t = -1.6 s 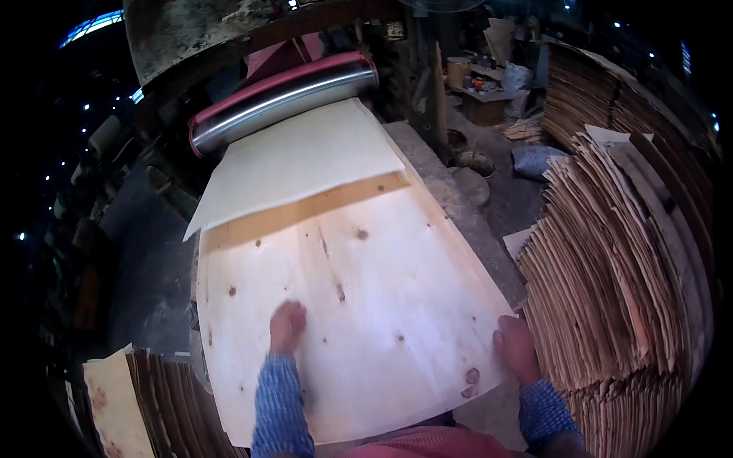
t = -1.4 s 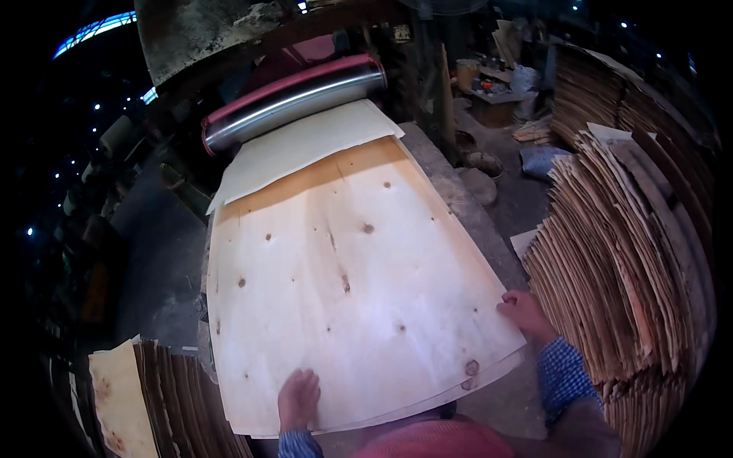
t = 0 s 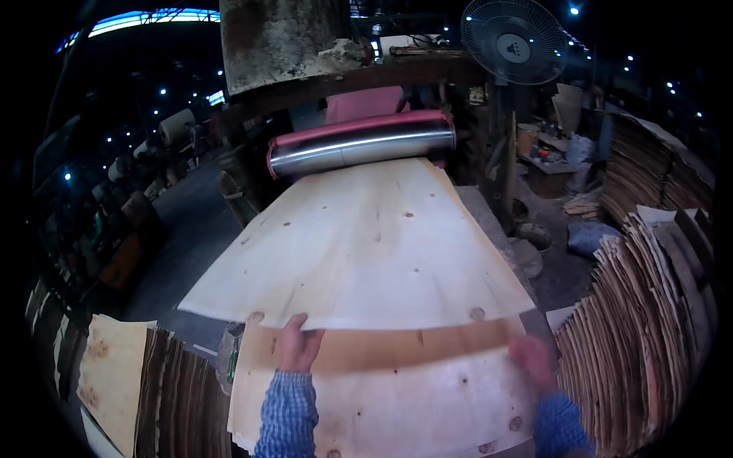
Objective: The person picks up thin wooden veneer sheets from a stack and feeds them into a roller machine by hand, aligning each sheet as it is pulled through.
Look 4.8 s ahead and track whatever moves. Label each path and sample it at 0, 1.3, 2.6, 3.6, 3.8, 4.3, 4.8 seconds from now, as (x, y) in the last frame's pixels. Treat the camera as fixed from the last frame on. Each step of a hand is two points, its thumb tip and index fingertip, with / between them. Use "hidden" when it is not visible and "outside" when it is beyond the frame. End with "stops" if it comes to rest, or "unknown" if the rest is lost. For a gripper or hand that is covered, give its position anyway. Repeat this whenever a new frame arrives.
knotted veneer sheet: (361, 238) (366, 183) hidden hidden hidden hidden hidden
knotted veneer sheet: (384, 389) (371, 313) (371, 217) (371, 217) hidden hidden hidden
knotted veneer sheet: hidden hidden (390, 340) (372, 307) (378, 296) (377, 286) (375, 288)
left hand: (302, 316)/(307, 304) (300, 431)/(304, 416) (341, 311)/(346, 313) (303, 443)/(308, 430) (295, 438)/(297, 430) (327, 415)/(332, 408) (327, 448)/(341, 446)
right hand: (524, 339)/(515, 338) (526, 369)/(518, 361) (531, 399)/(541, 383) (532, 372)/(523, 364) (549, 351)/(535, 344) (565, 351)/(563, 347) (481, 382)/(497, 327)

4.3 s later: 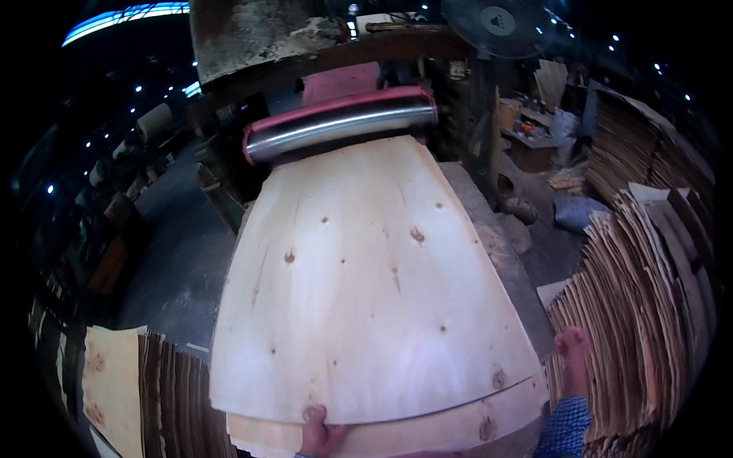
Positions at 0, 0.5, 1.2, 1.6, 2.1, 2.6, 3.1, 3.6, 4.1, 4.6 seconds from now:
left hand: (324, 406)/(328, 398) (326, 439)/(340, 437) outside/(340, 457) outside outside outside outside/(297, 457) (341, 396)/(353, 383) (292, 426)/(308, 428) (311, 420)/(319, 427)
right hand: (563, 331)/(561, 327) (483, 375)/(500, 318) outside unknown

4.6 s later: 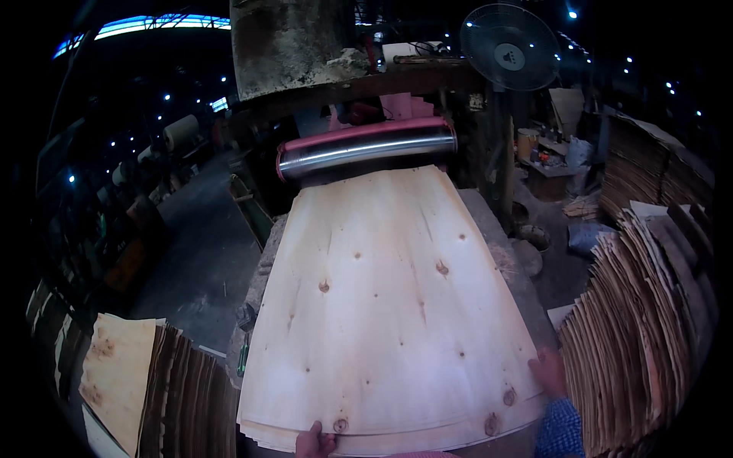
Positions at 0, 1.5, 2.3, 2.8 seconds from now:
left hand: (317, 422)/(324, 430) (311, 426)/(328, 421) (247, 409)/(236, 415) (256, 412)/(247, 418)
right hand: (529, 365)/(538, 360) (516, 368)/(533, 354) (512, 367)/(527, 353) (513, 364)/(526, 351)

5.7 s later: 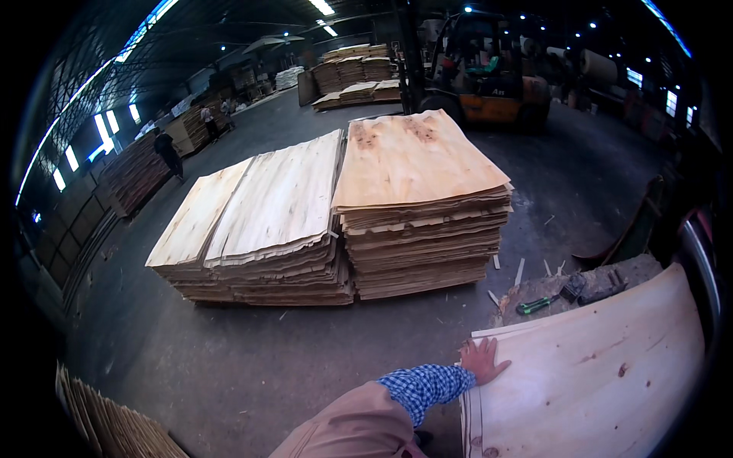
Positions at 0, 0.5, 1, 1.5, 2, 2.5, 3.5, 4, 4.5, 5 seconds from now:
knotted veneer sheet: (601, 384) (601, 384) (601, 384) (601, 384) (603, 419) (616, 409) (611, 408) (608, 400) (613, 416) (610, 422)

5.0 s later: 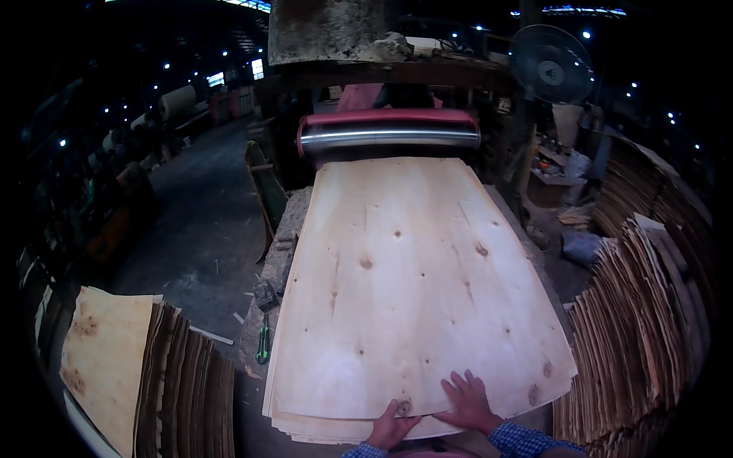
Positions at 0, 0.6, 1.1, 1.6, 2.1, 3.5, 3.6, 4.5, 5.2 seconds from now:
knotted veneer sheet: (415, 269) (412, 271) (412, 271) (413, 270) (413, 270) (414, 269) (414, 269) (413, 252) (406, 204)
knotted veneer sheet: (432, 421) (432, 421) (432, 421) (432, 421) (432, 421) (432, 421) (432, 421) (432, 421) (396, 336)
left hand: (396, 400)/(407, 395) (390, 406)/(405, 403) (389, 407)/(403, 405) (389, 406)/(404, 404) (389, 406)/(402, 406) (388, 407)/(404, 404) (388, 407)/(403, 404) (398, 390)/(409, 387) (281, 407)/(275, 406)

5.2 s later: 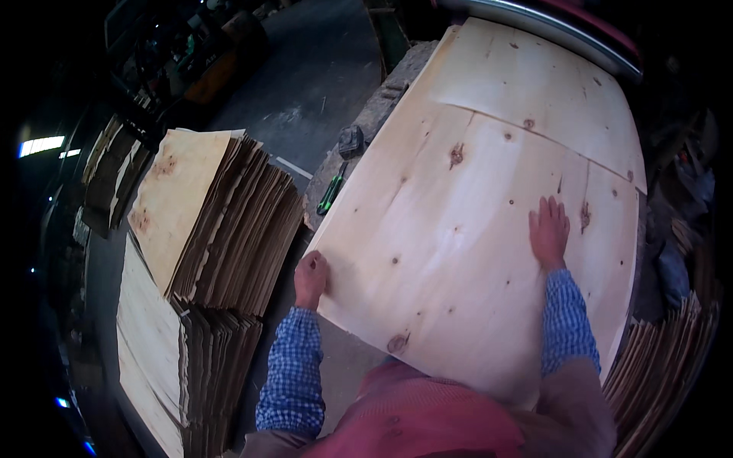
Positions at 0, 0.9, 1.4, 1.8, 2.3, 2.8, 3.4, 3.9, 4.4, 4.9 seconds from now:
knotted veneer sheet: (475, 235) (503, 212) (536, 203) (582, 130) (577, 76) (577, 76) (577, 76) hidden hidden hidden
split, streaked veneer sheet: hidden hidden hidden (461, 305) (489, 230) (500, 210) (510, 197) (533, 128) (520, 107) (534, 81)
striped veneer sheet with small knots: hidden hidden hidden hidden hidden hidden hidden (453, 310) (457, 244) (478, 231)
left hand: (324, 262)/(320, 258) (365, 308)/(381, 300) (360, 309)/(373, 305) (313, 253)/(317, 248) (287, 270)/(287, 264) (365, 312)/(372, 292) (349, 322)/(361, 315) (358, 224)/(380, 220) (309, 274)/(309, 267) (301, 269)/(315, 261)
right hand: (533, 215)/(545, 199) (451, 371)/(477, 344) (483, 386)/(499, 352) (540, 270)/(547, 236) (535, 209)/(544, 194) (449, 381)/(472, 354) (478, 397)/(490, 368) (553, 284)/(557, 248) (549, 192)/(554, 176) (504, 328)/(516, 310)

